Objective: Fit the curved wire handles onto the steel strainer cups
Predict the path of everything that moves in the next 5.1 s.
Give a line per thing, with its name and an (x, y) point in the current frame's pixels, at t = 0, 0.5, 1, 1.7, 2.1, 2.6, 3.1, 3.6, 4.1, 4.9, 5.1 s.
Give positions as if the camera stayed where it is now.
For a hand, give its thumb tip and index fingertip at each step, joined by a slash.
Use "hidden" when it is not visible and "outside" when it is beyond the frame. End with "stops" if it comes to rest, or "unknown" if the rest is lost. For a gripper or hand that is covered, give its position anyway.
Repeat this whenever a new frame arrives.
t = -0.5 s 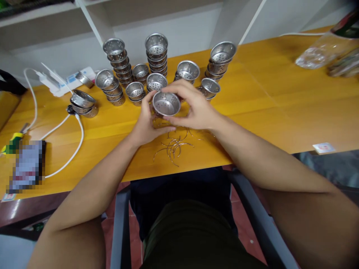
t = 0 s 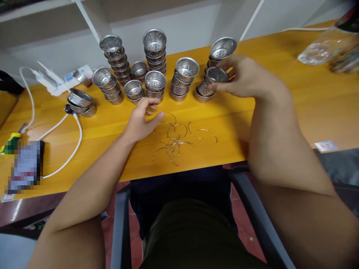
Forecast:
perforated steel strainer cup: (154, 41) (154, 41) (154, 41) (154, 41) (154, 41) (154, 41) (154, 41) (154, 41) (156, 42) (155, 25) outside
curved wire handle: (171, 117) (171, 117) (171, 117) (165, 118) (167, 115) (170, 112) (172, 110) (167, 111) (167, 110) (168, 110) (170, 106)
curved wire handle: hidden hidden (161, 120) hidden hidden hidden (151, 128) stops
left hand: (161, 115)/(159, 102) (162, 121)/(162, 113) (149, 120)/(149, 122) (156, 116)/(157, 119) (159, 118)/(160, 119) (158, 120)/(161, 119) (136, 80)/(120, 60) (157, 66)/(142, 23) (158, 71)/(150, 36) (153, 58)/(144, 9) (152, 27)/outside
right hand: (210, 88)/(211, 73) (203, 95)/(205, 70) (217, 53)/(216, 52) (169, 117)/(167, 119) (176, 118)/(174, 119) (178, 120)/(179, 118) (178, 114)/(174, 111) (175, 116)/(171, 112) (174, 114)/(171, 111) (174, 115)/(170, 112) (174, 110)/(171, 108)

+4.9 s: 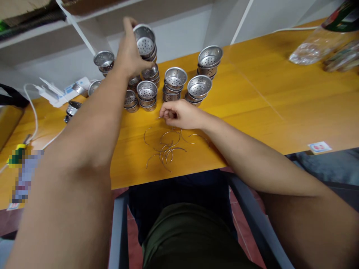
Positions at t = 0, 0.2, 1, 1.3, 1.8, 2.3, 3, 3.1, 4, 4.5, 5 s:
perforated steel strainer cup: (144, 40) (117, 16) (132, 111) (130, 111) (126, 112) (121, 111) (138, 117) (142, 119) (151, 122) stops
curved wire handle: (161, 117) (162, 113) (162, 112) (163, 112) (164, 113) (161, 113) (156, 104) (154, 108) (156, 110) (154, 117) (153, 123)
left hand: (145, 68)/(133, 26) (140, 43)/outside (144, 120)/(132, 103) (140, 120)/(131, 101) (138, 120)/(128, 103) (139, 121)/(124, 99) (155, 128)/(139, 102) (161, 133)/(143, 104) (167, 137)/(153, 108) (165, 133)/(155, 111) (164, 134)/(153, 110)
right hand: (167, 122)/(163, 119) (166, 117)/(163, 115) (161, 119)/(163, 115) (161, 118)/(165, 115) (164, 117)/(165, 117) (158, 118)/(163, 116) (151, 108)/(159, 104) (147, 111)/(157, 108) (146, 113)/(157, 111) (147, 121)/(155, 117) (147, 132)/(158, 121)

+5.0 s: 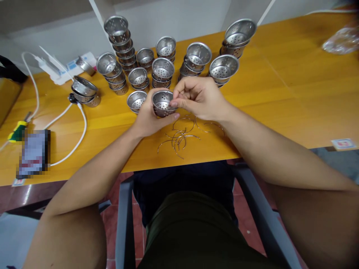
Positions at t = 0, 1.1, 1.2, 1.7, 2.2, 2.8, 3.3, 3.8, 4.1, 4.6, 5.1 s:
perforated steel strainer cup: (164, 103) (162, 100) (163, 101) (272, 49) (242, 81) stops
perforated steel strainer cup: (136, 102) (136, 102) (136, 102) (136, 102) (138, 95) (144, 97) (145, 98) (145, 95) (143, 92) (151, 99) (161, 99)
curved wire handle: hidden hidden hidden (183, 119) (183, 119) (180, 120) (176, 107) (172, 102) (175, 97) (173, 84) (169, 87)
left hand: (176, 119)/(167, 91) (175, 120)/(159, 83) (175, 123)/(159, 81) (153, 109)/(132, 81) (153, 108)/(138, 90) (158, 108)/(143, 94) (158, 110)/(145, 93) (158, 109)/(146, 88) (156, 109)/(140, 82) (168, 118)/(153, 86) (173, 116)/(159, 87)
right hand: (167, 111)/(174, 102) (168, 118)/(159, 106) (167, 121)/(158, 99) (261, 54)/(268, 50) (243, 69)/(258, 61) (183, 118)/(181, 123) (181, 115)/(181, 112) (175, 107)/(173, 105) (173, 101)/(174, 100) (169, 88)/(172, 87) (165, 90)/(166, 91)

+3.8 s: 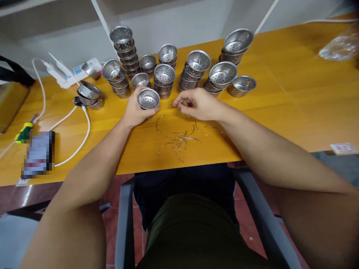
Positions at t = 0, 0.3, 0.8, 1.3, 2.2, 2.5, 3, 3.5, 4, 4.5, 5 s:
perforated steel strainer cup: (148, 99) (146, 96) (154, 103) (163, 103) (164, 107) (161, 107) (161, 106) (160, 103) (167, 105) (258, 68) (248, 78)
perforated steel strainer cup: hidden hidden hidden (140, 109) (140, 109) (140, 109) (140, 109) (140, 109) (140, 109) (140, 109) (147, 102)
curved wire handle: (173, 105) (176, 101) (175, 89) (170, 92) (168, 102) (169, 109) (167, 109) hidden hidden hidden hidden
left hand: (160, 112)/(149, 92) (158, 112)/(143, 86) (170, 121)/(155, 91) (174, 120)/(161, 92) (175, 121)/(168, 98) (175, 123)/(165, 96) (174, 121)/(165, 95) (175, 116)/(161, 91) (176, 125)/(164, 87) (156, 119)/(146, 94) (156, 114)/(146, 88)
right hand: (177, 111)/(174, 108) (174, 105)/(176, 103) (171, 93)/(173, 92) (167, 95)/(168, 95) (164, 104)/(169, 104) (168, 121)/(172, 109) (165, 118)/(169, 109) (170, 121)/(164, 113) (169, 121)/(159, 90) (252, 72)/(257, 66) (233, 62)/(238, 85)

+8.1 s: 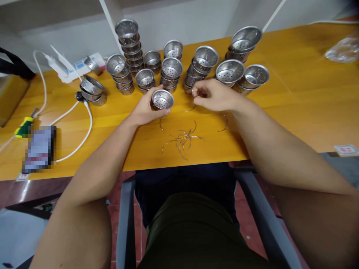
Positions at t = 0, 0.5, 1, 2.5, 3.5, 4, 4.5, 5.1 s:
perforated steel strainer cup: (162, 100) (162, 97) (170, 102) (168, 103) (165, 99) (187, 81) (232, 74) (265, 69)
curved wire handle: (191, 90) (184, 86) (185, 80) (176, 106) hidden hidden hidden hidden
left hand: (170, 114)/(164, 90) (171, 112)/(163, 87) (175, 119)/(168, 89) (178, 120)/(172, 92) (174, 114)/(166, 86) (178, 120)/(169, 82) (170, 112)/(165, 89) (169, 114)/(167, 94)
right hand: (192, 104)/(197, 99) (182, 90)/(186, 90) (182, 85)/(186, 84) (174, 114)/(179, 106) (171, 110)/(170, 107) (185, 110)/(187, 55) unknown

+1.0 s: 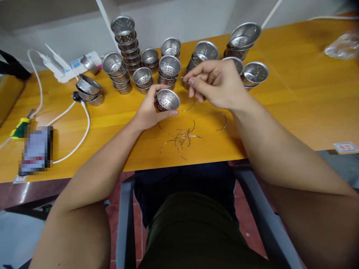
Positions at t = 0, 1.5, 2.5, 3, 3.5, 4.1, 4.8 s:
perforated steel strainer cup: (168, 101) (166, 103) (163, 99) (184, 79) (232, 72) (263, 66) (263, 66)
curved wire handle: (183, 78) (173, 106) hidden hidden hidden hidden hidden
left hand: (173, 118)/(166, 88) (177, 119)/(170, 91) (173, 113)/(164, 85) (176, 120)/(167, 81) (169, 112)/(163, 88) (168, 113)/(165, 93) (167, 113)/(166, 97)
right hand: (179, 83)/(184, 83) (172, 114)/(177, 106) (169, 110)/(168, 107) (183, 110)/(184, 53) unknown

